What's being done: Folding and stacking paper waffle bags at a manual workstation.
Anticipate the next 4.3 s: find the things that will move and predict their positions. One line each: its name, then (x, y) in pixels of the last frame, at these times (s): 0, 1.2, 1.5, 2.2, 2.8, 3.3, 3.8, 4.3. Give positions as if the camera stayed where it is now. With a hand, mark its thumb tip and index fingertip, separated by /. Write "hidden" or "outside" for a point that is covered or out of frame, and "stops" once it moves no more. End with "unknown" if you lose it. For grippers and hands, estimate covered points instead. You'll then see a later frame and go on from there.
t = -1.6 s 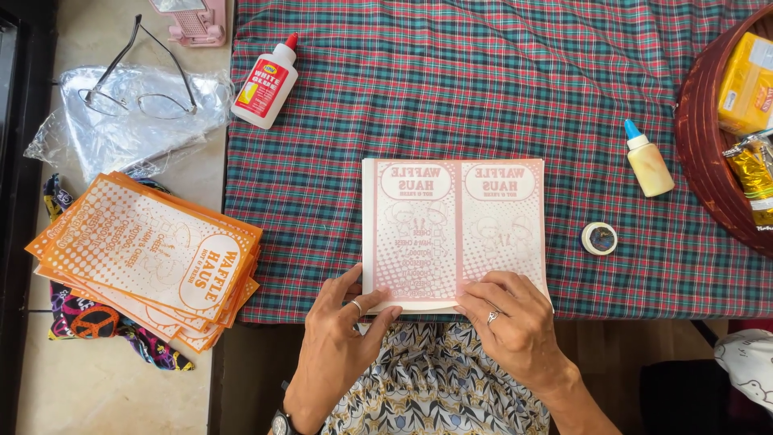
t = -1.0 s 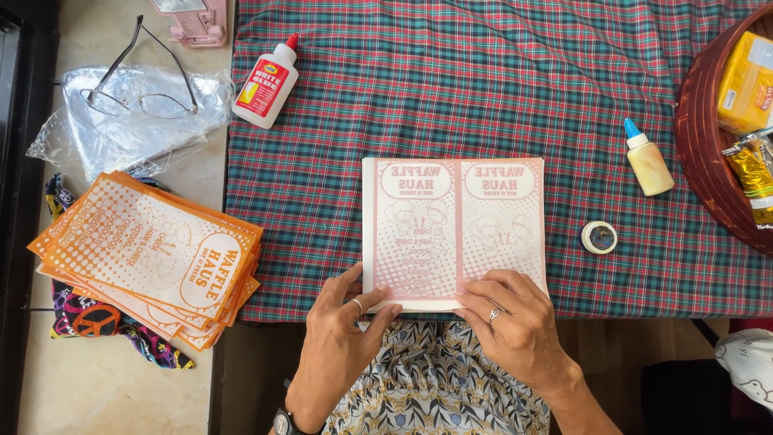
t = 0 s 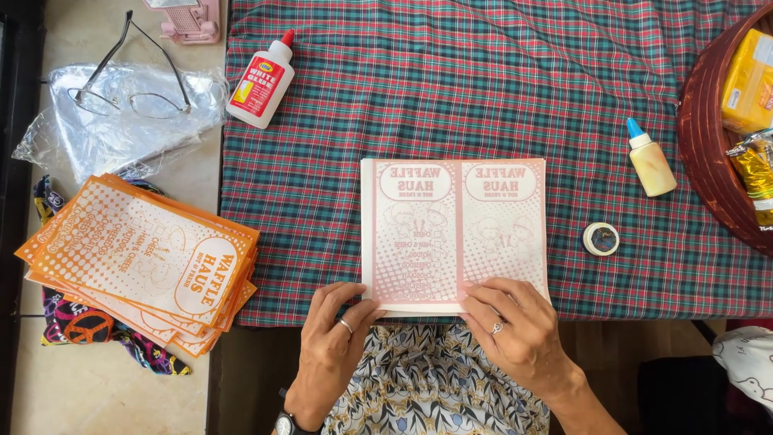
left hand: (379, 311)/(372, 302) (381, 295)/(369, 298) (382, 293)/(370, 299) (395, 317)/(408, 290) (429, 345)/(441, 300) (409, 325)/(463, 294) (404, 318)/(484, 295) (412, 319)/(484, 294)
right hand: (461, 304)/(463, 299) (462, 296)/(466, 287) (463, 294)/(466, 287) (461, 297)/(464, 286) (491, 300)/(495, 289) (490, 299)/(505, 293) (511, 303)/(514, 291) (535, 296)/(543, 281)

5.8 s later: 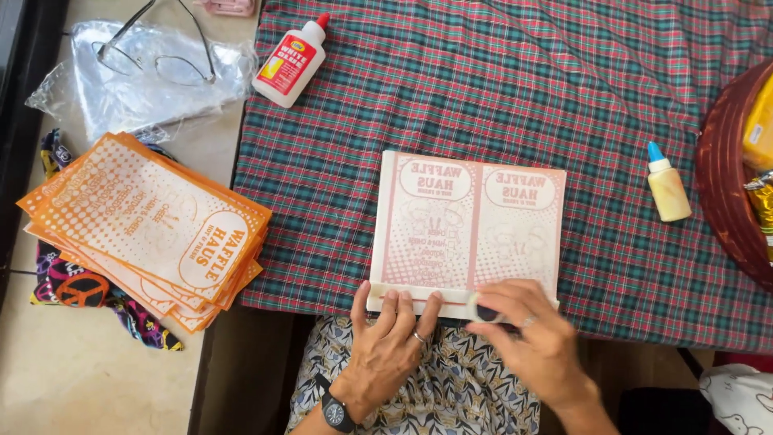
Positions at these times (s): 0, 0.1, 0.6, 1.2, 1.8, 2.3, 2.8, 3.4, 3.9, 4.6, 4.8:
orange and white printed Waffle Haus paper bag sheet: (471, 232) (470, 233) (473, 238) (476, 238) (477, 236) (477, 236) (480, 236) (485, 229) (471, 221) (470, 206) (466, 206)
small round white jar with dark center: (486, 308) (445, 304) (426, 301) (433, 303) (432, 306) (384, 290) (339, 252) stops
left hand: (410, 323)/(434, 295) (410, 314)/(429, 295) (414, 310)/(438, 297) (452, 319)/(444, 296) (442, 321)/(441, 304) (397, 300)/(402, 289) (387, 301)/(392, 297) (410, 297)/(405, 291) (422, 297)/(437, 283) (444, 303)/(458, 284) (487, 307)/(463, 290)
right hand: (465, 330)/(476, 299) (420, 322)/(432, 291) (425, 299)/(423, 283) (452, 320)/(455, 304) (455, 313)/(453, 303) (455, 314)/(453, 307) (453, 312)/(455, 309) (447, 286)/(444, 287) (526, 281)/(528, 275) (535, 301)/(533, 295) (525, 302)/(529, 292)

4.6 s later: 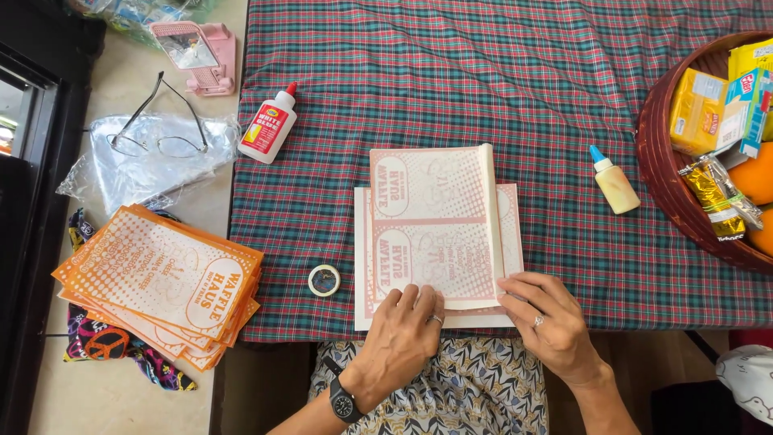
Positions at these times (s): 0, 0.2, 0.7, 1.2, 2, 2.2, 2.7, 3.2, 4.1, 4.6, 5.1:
left hand: (423, 317)/(434, 297) (463, 315)/(440, 302) (475, 292)/(466, 303) (483, 287)/(466, 290) (483, 287)/(470, 285) (486, 286)/(471, 288) (453, 299)/(431, 299) (443, 294)/(423, 295) (389, 289)/(371, 294) (379, 318)/(398, 294) (341, 291)/(327, 266)
right hand: (503, 304)/(499, 298) (497, 306)/(498, 296) (500, 312)/(501, 285) (504, 294)/(505, 292) (501, 292)/(515, 287) (515, 319)/(504, 315) (507, 321)/(499, 304) (469, 326)/(464, 296) (449, 325)/(446, 293) (450, 334)/(449, 301) (446, 337)/(445, 303)

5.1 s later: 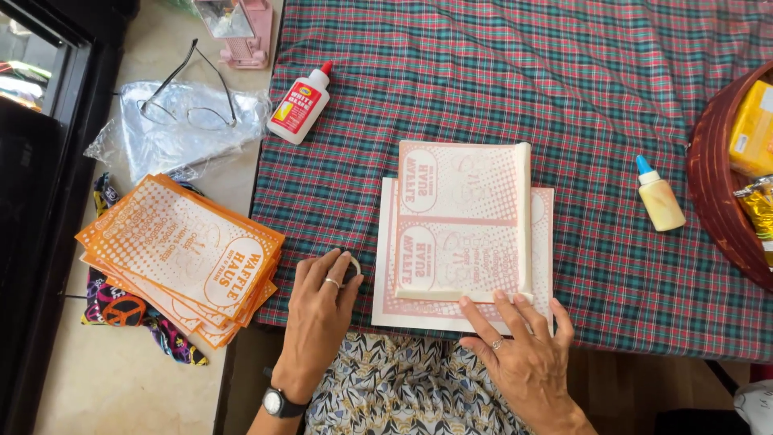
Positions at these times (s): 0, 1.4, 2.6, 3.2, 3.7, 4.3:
orange and white printed Waffle Haus paper bag sheet: (464, 222) (462, 222) (462, 225) (459, 224) (458, 224) (455, 255)
small round white jar with dark center: (345, 268) hidden (345, 293) (471, 310) (531, 314) (519, 307)
left hand: (360, 280)/(348, 254) (414, 315)/(432, 293) (370, 299)/(360, 280) (461, 338)/(444, 304) (465, 339)/(445, 303) (479, 365)/(496, 342)
right hand: (463, 339)/(466, 303) (505, 344)/(521, 291) (510, 338)/(510, 300) (454, 324)/(475, 306) (518, 320)/(536, 305) (498, 311)/(516, 292)

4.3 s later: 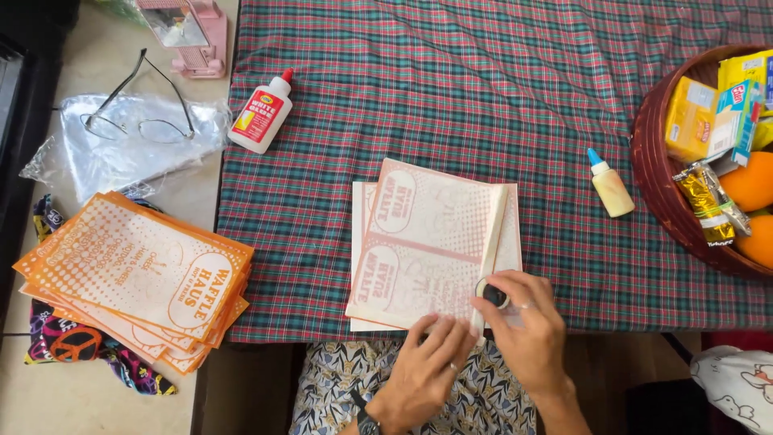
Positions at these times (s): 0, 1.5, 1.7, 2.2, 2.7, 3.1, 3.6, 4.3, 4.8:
orange and white printed Waffle Haus paper bag sheet: (428, 249) (431, 331) (436, 332) (413, 343) (420, 330) (414, 344) (426, 330) (428, 331) (479, 229)
small round white jar with dark center: (492, 292) (554, 210) stops
left hand: (459, 354)/(473, 331) (464, 301)/(466, 274) (454, 293)/(455, 275) (438, 290)/(432, 288) (440, 286)/(439, 273) (437, 289)/(437, 285) (439, 286)/(437, 278) (446, 293)/(446, 282) (457, 322)/(470, 300)
right hand: (473, 300)/(489, 279) (483, 315)/(474, 291) (496, 329)/(486, 302) (481, 352)/(481, 348) (487, 338)/(489, 328) (480, 353)/(481, 348) (499, 345)/(512, 321) (483, 339)/(502, 320) (533, 303)/(537, 300)

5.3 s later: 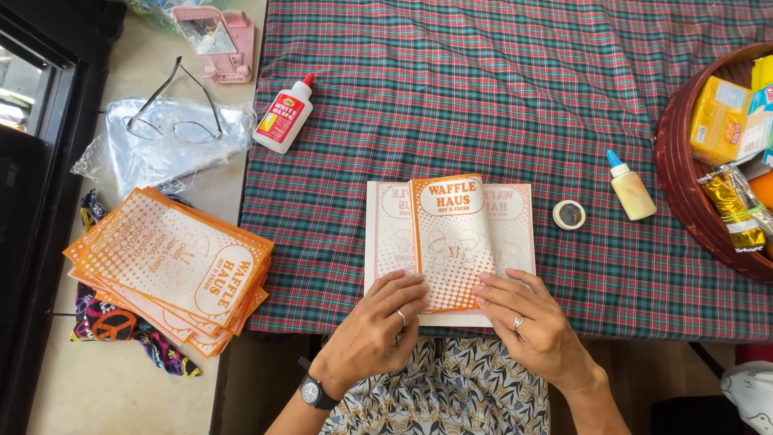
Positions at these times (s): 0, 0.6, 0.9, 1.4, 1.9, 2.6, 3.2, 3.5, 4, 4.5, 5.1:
small round white jar with dark center: (569, 215) (569, 215) (569, 215) (458, 301) (473, 303) (481, 195) (510, 280) (490, 296) (483, 202) (539, 292) (614, 281)
left hand: (419, 317)/(431, 302) (433, 299)/(430, 296) (431, 297)/(442, 276) (425, 295)/(437, 278) (415, 291)/(443, 279) (419, 305)/(460, 293) (397, 296)/(447, 262) (409, 295)/(455, 285) (422, 306)/(463, 294) (426, 291)/(438, 275) (461, 300)/(465, 308)
right hand: (483, 315)/(474, 304) (483, 311)/(472, 305) (524, 278)/(522, 265) (446, 311)/(445, 296) (455, 315)/(462, 289) (464, 204)/(471, 186) (496, 292)/(506, 269) (477, 304)/(484, 286) (466, 210)/(471, 193) (525, 301)/(533, 282) (608, 275)/(614, 270)

